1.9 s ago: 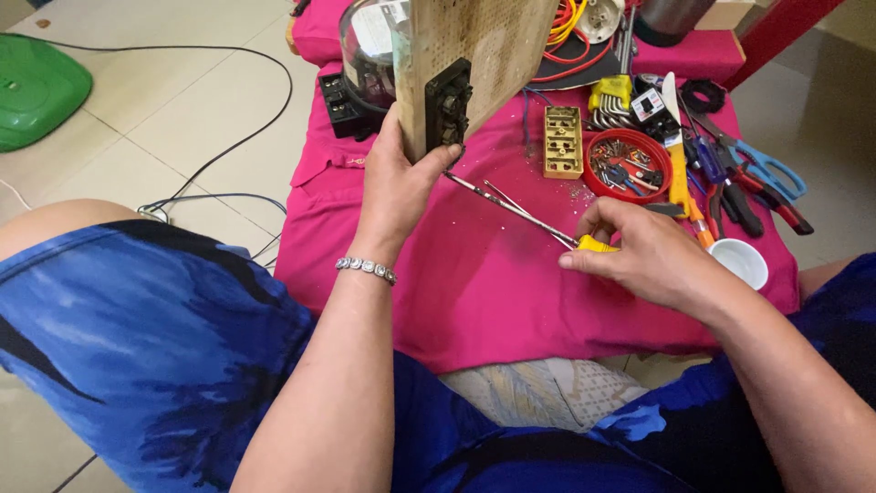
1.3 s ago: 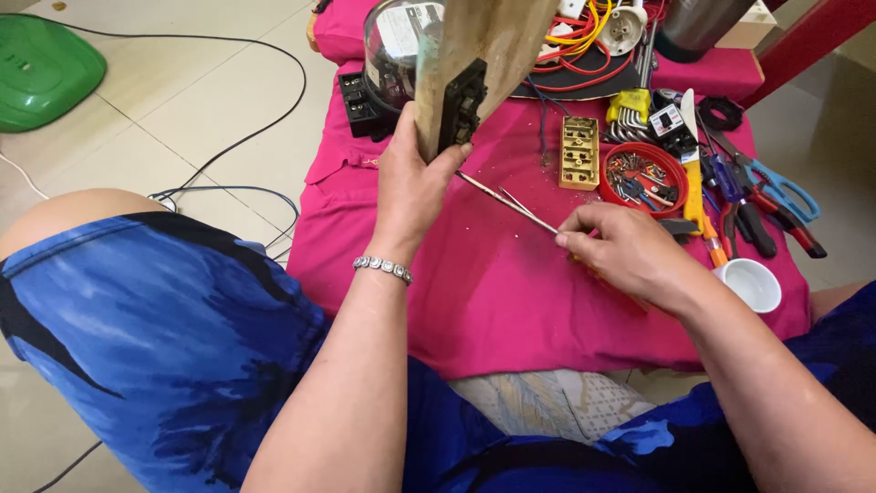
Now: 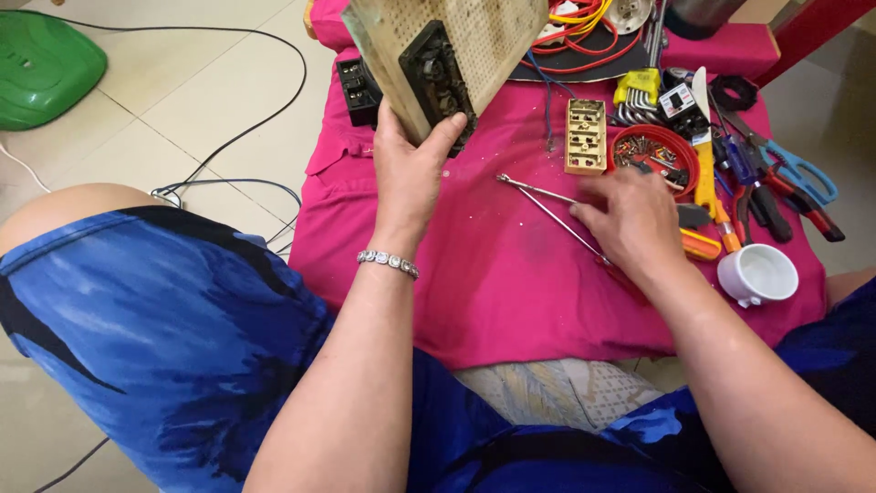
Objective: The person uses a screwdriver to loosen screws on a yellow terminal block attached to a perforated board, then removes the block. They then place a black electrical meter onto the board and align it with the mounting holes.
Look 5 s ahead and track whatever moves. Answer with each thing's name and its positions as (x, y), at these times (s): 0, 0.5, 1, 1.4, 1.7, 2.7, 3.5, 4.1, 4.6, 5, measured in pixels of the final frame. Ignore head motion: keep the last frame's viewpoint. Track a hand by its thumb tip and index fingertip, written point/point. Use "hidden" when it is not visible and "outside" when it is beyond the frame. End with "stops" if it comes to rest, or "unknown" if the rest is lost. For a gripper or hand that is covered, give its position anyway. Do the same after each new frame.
cream perforated board: (449, 34) (468, 35) (477, 37) (484, 31) (472, 28) (489, 35) (506, 42) (502, 39) (508, 39) (508, 45)
black terminal block: (438, 82) (467, 88) (474, 92) (471, 95) (455, 88) (465, 91) (479, 95) (473, 98) (477, 102) (479, 104)
yellow-handled screwdriver: (616, 216) (617, 216) (617, 216) (612, 205) (611, 214) (604, 241) stops
left hand: (455, 123)/(424, 87) (488, 132)/(450, 96) (500, 137)/(463, 109) (497, 140)/(457, 101) (483, 131)/(441, 91) (474, 141)/(447, 86) (480, 149)/(456, 83) (476, 150)/(451, 87) (504, 147)/(469, 110) (504, 149)/(472, 113)
right hand: (579, 209)/(584, 187) (506, 163)/(502, 168) (500, 176)/(504, 171) (587, 210)/(593, 205) (589, 210)/(578, 216) (580, 234)/(570, 244) (581, 229)/(572, 239) (568, 234)/(560, 237) (559, 233)/(555, 229) (555, 233)/(551, 225)

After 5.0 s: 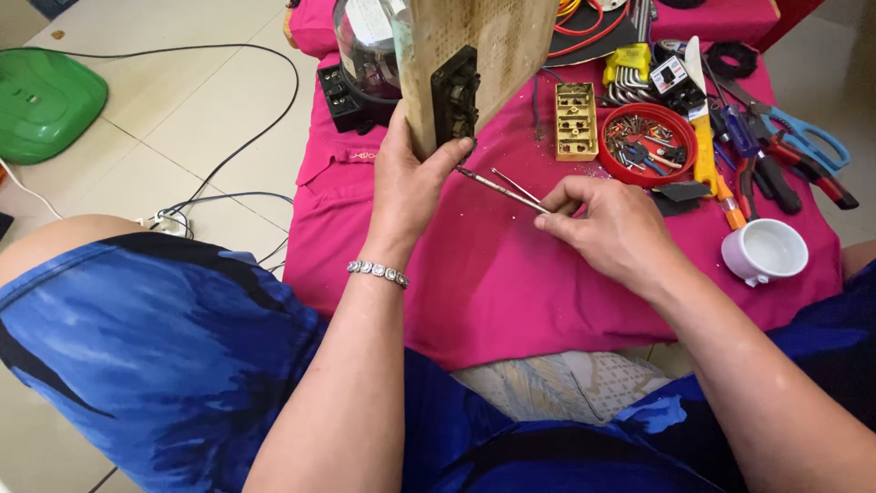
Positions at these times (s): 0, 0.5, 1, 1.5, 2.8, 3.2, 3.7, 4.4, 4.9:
cream perforated board: (479, 34) (486, 37) (502, 39) (484, 32) (492, 41) (495, 40) (483, 30) (497, 46) (583, 151)
black terminal block: (456, 97) (462, 99) (482, 108) (467, 95) (476, 91) (477, 98) (521, 72) hidden hidden
yellow-handled screwdriver: (586, 230) (594, 233) (597, 220) (605, 199) (630, 201) stops
left hand: (485, 141)/(449, 108) (492, 144)/(452, 110) (503, 151)/(467, 115) (497, 139)/(459, 105) (492, 139)/(461, 100) (493, 130)/(476, 107) (513, 148)/(485, 103) (488, 158)/(476, 133) (373, 126)/(404, 154)
right hand: (546, 223)/(542, 215) (539, 213)/(535, 207) (530, 206)/(521, 204) (542, 181)/(538, 166) (640, 140)/(650, 140) (582, 95)/(591, 81) (510, 116)/(550, 70) (604, 60)/(551, 70) (675, 106)/(657, 114)

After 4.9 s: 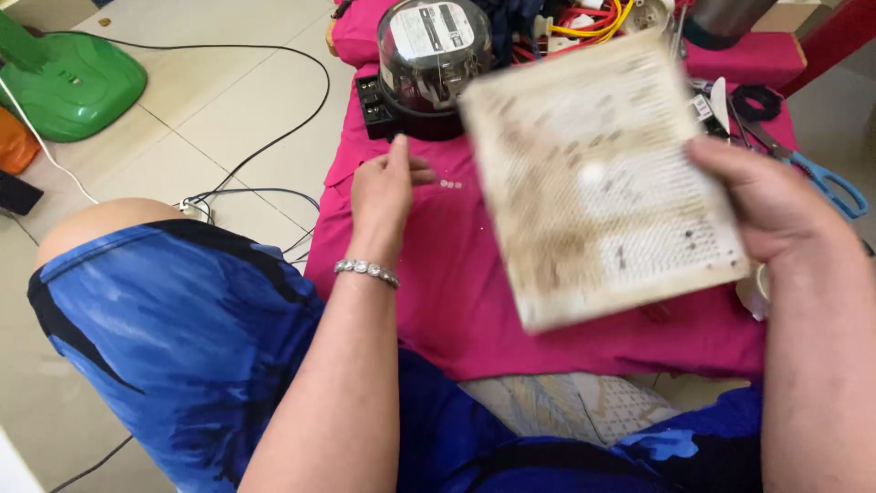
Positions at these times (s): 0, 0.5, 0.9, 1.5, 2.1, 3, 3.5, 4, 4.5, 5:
cream perforated board: (602, 178) (489, 216) (487, 227) (504, 227) (504, 220) (501, 224) (551, 277) stops
black electric meter with clear dome: (431, 66) (431, 66) (431, 66) (431, 66) (431, 66) (431, 66) (431, 66) (431, 66) (529, 85) (576, 71)
left hand: (405, 140)/(430, 167) (398, 141)/(386, 158) (404, 160)/(394, 179) (436, 195)/(404, 170) (439, 197)/(404, 169) (442, 213)/(395, 174) (384, 145)/(380, 157) (399, 137)/(404, 167) (415, 110)/(414, 120) (446, 125)/(421, 117)
right hand: (695, 142)/(677, 148) (562, 185)/(552, 198) (585, 200)/(575, 180) (557, 206)/(564, 183) (554, 217)/(561, 181) (549, 222)/(557, 186) (563, 181)/(570, 162) (577, 108)/(553, 124) (573, 96)/(557, 89) (652, 54)/(606, 52)

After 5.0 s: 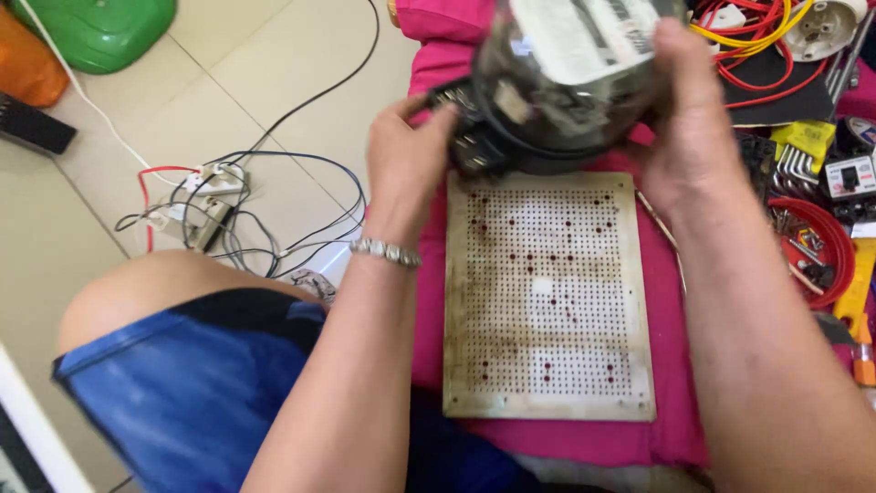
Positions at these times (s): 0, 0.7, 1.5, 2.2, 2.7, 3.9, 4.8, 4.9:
cream perforated board: (546, 292) (546, 292) (546, 292) (495, 259) (493, 251) (502, 243) stops
black electric meter with clear dome: (568, 75) (575, 176) (562, 162) (510, 151) (514, 147) (511, 149) (527, 156) (535, 155)
left hand: (449, 113)/(425, 102) (563, 284)/(544, 311) (556, 271)/(500, 288) (392, 165)/(399, 156) (396, 176)/(405, 159) (424, 185)/(436, 173) (441, 184)/(452, 181) (448, 183)/(459, 206)
right hand: (678, 34)/(629, 26) (636, 95)/(593, 110) (673, 89)/(625, 104) (552, 216)/(576, 138) (528, 204)/(577, 140) (566, 175)/(568, 151) (601, 176)/(591, 161) (606, 173)/(593, 159)

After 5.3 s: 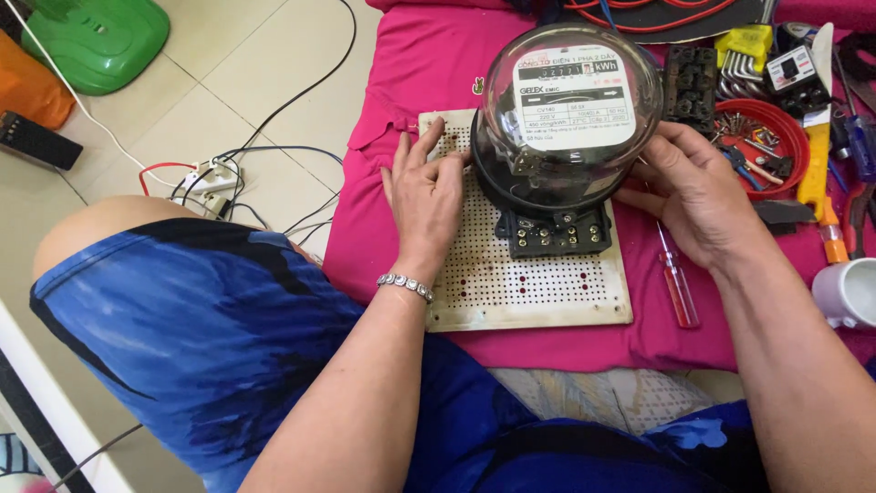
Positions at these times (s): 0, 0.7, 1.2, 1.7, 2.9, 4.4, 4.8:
left hand: (455, 160)/(477, 157) (451, 155)/(469, 159) (452, 157)/(470, 154) (449, 154)/(469, 151) (445, 153)/(463, 146) (453, 152)/(463, 137) (449, 150)/(457, 141)
right hand: (651, 140)/(635, 128) (643, 143)/(625, 129) (645, 140)/(625, 127) (642, 141)/(623, 127) (642, 138)/(624, 119) (635, 130)/(623, 126) (660, 130)/(644, 135)

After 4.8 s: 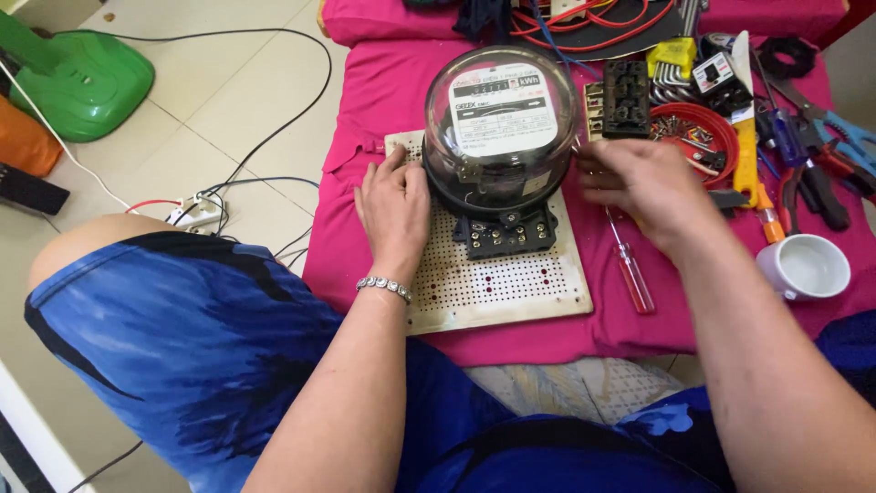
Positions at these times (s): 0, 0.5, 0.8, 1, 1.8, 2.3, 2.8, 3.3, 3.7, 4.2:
small metal screw: hidden hidden hidden hidden (697, 138) (569, 199) (553, 212) stops
right hand: (599, 141)/(589, 147) (705, 178)/(665, 159) (726, 167)/(703, 156) (711, 175)/(707, 167) (713, 139)/(708, 133) (581, 209)/(573, 199) (568, 219)/(562, 211) (559, 222)/(562, 207) (560, 221)/(563, 210) (560, 226)/(560, 214)

